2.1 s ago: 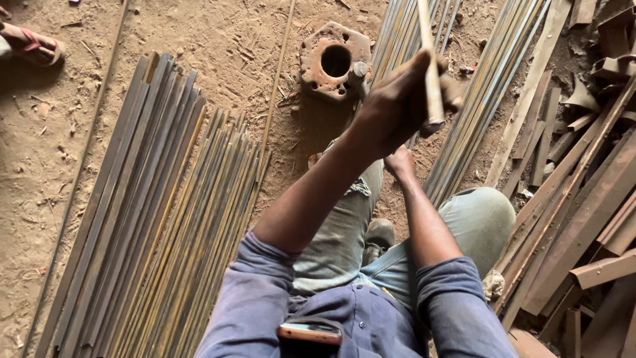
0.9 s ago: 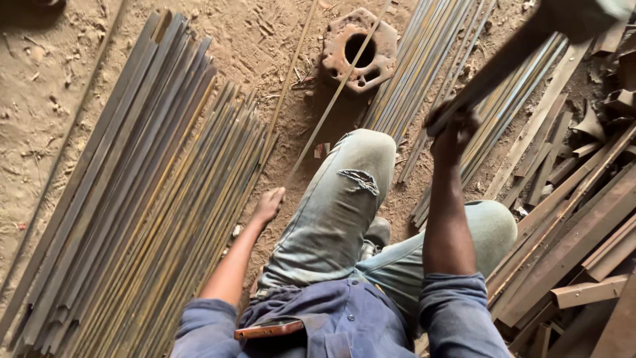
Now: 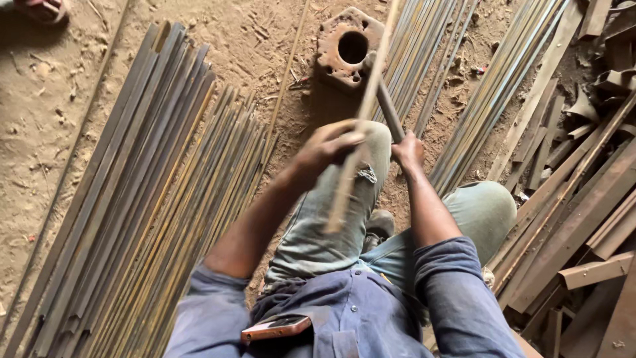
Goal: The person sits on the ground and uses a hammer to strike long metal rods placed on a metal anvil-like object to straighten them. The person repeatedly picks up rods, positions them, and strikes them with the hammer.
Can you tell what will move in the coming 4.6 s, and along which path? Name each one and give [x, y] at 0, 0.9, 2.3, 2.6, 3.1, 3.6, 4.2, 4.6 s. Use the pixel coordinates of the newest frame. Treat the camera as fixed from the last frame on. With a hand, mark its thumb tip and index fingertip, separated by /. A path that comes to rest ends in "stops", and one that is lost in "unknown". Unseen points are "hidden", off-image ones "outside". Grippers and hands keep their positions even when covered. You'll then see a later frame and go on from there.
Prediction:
metal-handled hammer: [386, 101] [379, 94] [460, 44] [392, 68] [465, 17] [404, 68] [386, 89] [385, 94]
long thin square metal rod: [370, 94] [487, 58] [341, 81] [335, 90] [312, 130] [309, 109] hidden hidden
left hand: [357, 138]/[368, 133] [471, 62]/[490, 85] [290, 171]/[289, 169] [278, 182]/[276, 178] [242, 248]/[240, 253] [245, 217]/[245, 225] [235, 54]/[232, 65] outside
right hand: [390, 142]/[401, 143] [390, 139]/[396, 140] [415, 94]/[423, 97] [396, 119]/[397, 114] [424, 40]/[431, 46] [399, 116]/[405, 112] [385, 138]/[393, 131] [383, 141]/[391, 135]

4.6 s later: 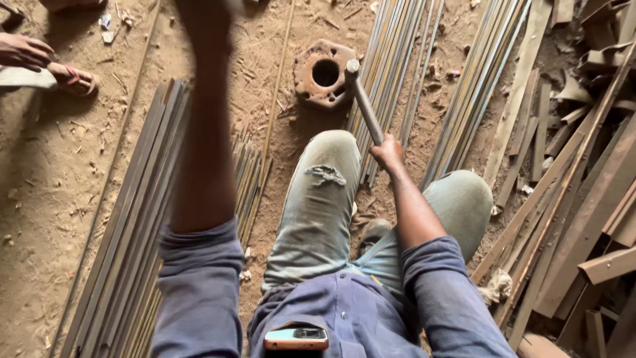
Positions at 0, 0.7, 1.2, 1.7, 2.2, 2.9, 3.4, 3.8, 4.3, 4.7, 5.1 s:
metal-handled hammer: [366, 107] [354, 87] [358, 95] [374, 120] [376, 111] [368, 89] [386, 63] [381, 105] [374, 112] stops
long thin square metal rod: hidden [418, 51] [416, 52] [333, 69] [336, 74] [334, 90] [323, 115] [324, 101] [328, 109] [416, 75] [422, 80]
left hand: [253, 43]/[249, 36] [390, 39]/[421, 29] [389, 34]/[414, 43] [333, 87]/[334, 101] [322, 109]/[319, 123] [308, 146]/[306, 158] [285, 206]/[284, 211] [296, 174]/[294, 183] [330, 87]/[339, 92] [373, 34]/[403, 23] [373, 22]/[406, 44]
right hand: [373, 151]/[381, 144] [366, 150]/[377, 146] [363, 147]/[376, 146] [376, 155]/[385, 152] [375, 152]/[379, 151] [382, 128]/[386, 117] [386, 109]/[389, 102] [381, 147]/[391, 140] [373, 151]/[384, 146] stops

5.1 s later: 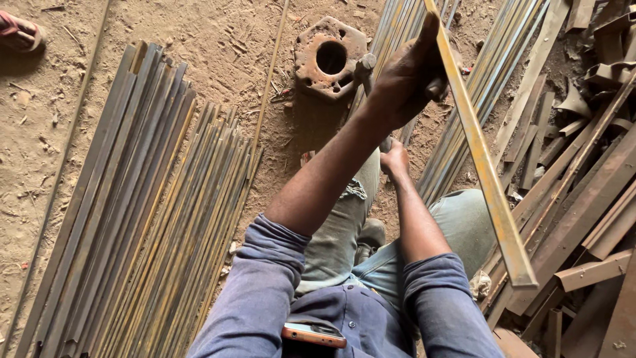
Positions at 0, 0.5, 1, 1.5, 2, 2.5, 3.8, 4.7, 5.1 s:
metal-handled hammer: [376, 104] [375, 104] [383, 103] [418, 60] [412, 52] [377, 105] [370, 103] [392, 86] [425, 60]
long thin square metal rod: [462, 99] [453, 94] [325, 97] [332, 98] [328, 105] [332, 79] [483, 61] [326, 98] [329, 110]
left hand: [422, 24]/[450, 55] [415, 12]/[446, 42] [309, 138]/[307, 154] [291, 187]/[291, 193] [287, 193]/[290, 204] [305, 142]/[304, 156] [466, 58]/[482, 100] [292, 185]/[291, 188] [282, 221]/[280, 226]
right hand: [370, 148]/[382, 141] [370, 149]/[382, 142] [374, 145]/[380, 141] [395, 109]/[399, 103] [389, 106]/[395, 98] [384, 141]/[386, 135] [372, 145]/[381, 140] [384, 140]/[388, 133] [395, 104]/[399, 99]

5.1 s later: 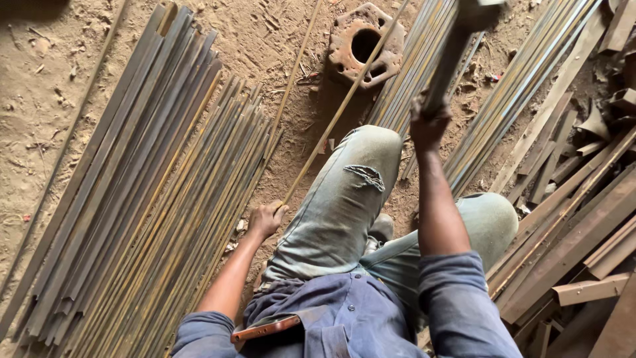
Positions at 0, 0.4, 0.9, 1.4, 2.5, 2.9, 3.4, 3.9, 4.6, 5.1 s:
metal-handled hammer: [452, 58] [403, 84] [406, 94] [401, 90] [403, 96] [401, 94] [403, 94] [407, 97] [412, 101] [433, 77]
long thin square metal rod: [346, 99] [343, 98] [449, 76] [537, 58] [555, 43] [533, 43] [538, 40] [442, 61] [352, 74] [346, 90]
left hand: [285, 206]/[282, 210] [288, 197]/[287, 203] [429, 121]/[443, 135] [523, 88]/[547, 101] [536, 88]/[580, 87] [522, 85]/[542, 107] [538, 49]/[546, 120] [438, 58]/[443, 85] [301, 159]/[295, 161] [282, 165]/[280, 168]
right hand: [416, 100]/[420, 95] [403, 131]/[410, 118] [403, 145]/[410, 134] [401, 145]/[407, 135] [400, 148]/[407, 140] [399, 151]/[406, 145] [397, 152]/[405, 146] [396, 145]/[403, 141] [399, 144]/[405, 141] [414, 132]/[420, 127]

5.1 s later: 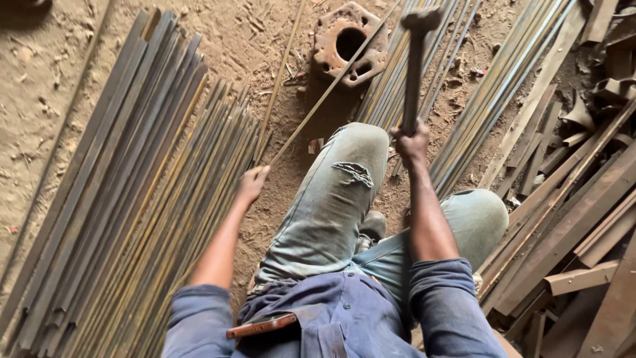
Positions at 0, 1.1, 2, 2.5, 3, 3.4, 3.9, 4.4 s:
metal-handled hammer: [414, 75] [400, 46] [387, 87] [399, 69] [399, 82] [395, 88] stops
long thin square metal rod: [330, 89] [303, 113] [370, 6] outside outside outside outside outside
left hand: [269, 167]/[267, 169] [233, 205]/[233, 202] [321, 96]/[322, 108] [411, 102]/[444, 64] [437, 91]/[459, 101] [481, 48]/[499, 81] outside/[504, 51] outside/[513, 43]
right hand: [398, 130]/[404, 125] [387, 103]/[393, 97] [388, 136]/[394, 124] [385, 128]/[384, 128] [387, 121]/[381, 126] [384, 122]/[379, 127] stops

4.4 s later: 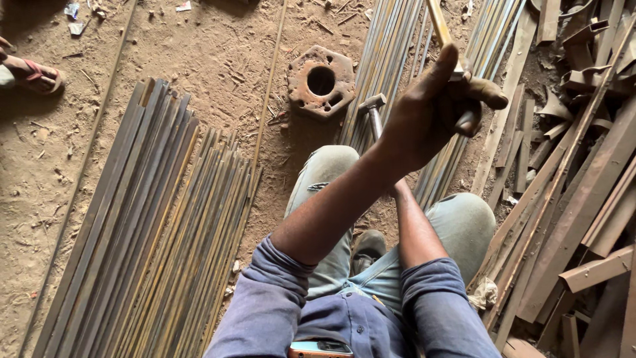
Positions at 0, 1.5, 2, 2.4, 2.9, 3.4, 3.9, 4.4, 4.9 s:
metal-handled hammer: [377, 127] [378, 140] [401, 91] [362, 90] [360, 95] [372, 149] [370, 157] [367, 160] [365, 152]
long thin square metal rod: [441, 28] [315, 96] [296, 145] [292, 159] [288, 162] [318, 94] [325, 86] [362, 67] [447, 121]
left hand: [445, 50]/[464, 94] [291, 163]/[291, 171] [250, 242]/[252, 247] [244, 260]/[242, 262] [242, 263]/[241, 264] [293, 157]/[291, 151] [276, 151]/[267, 161] [291, 114]/[275, 120] [411, 178]/[407, 179]
right hand: [377, 161]/[372, 169] [377, 177]/[379, 172] [378, 131]/[389, 124] [372, 134]/[373, 123] [372, 143]/[375, 126] [370, 189]/[373, 186] [358, 196]/[367, 189] [353, 198]/[369, 189] [342, 196]/[358, 181]

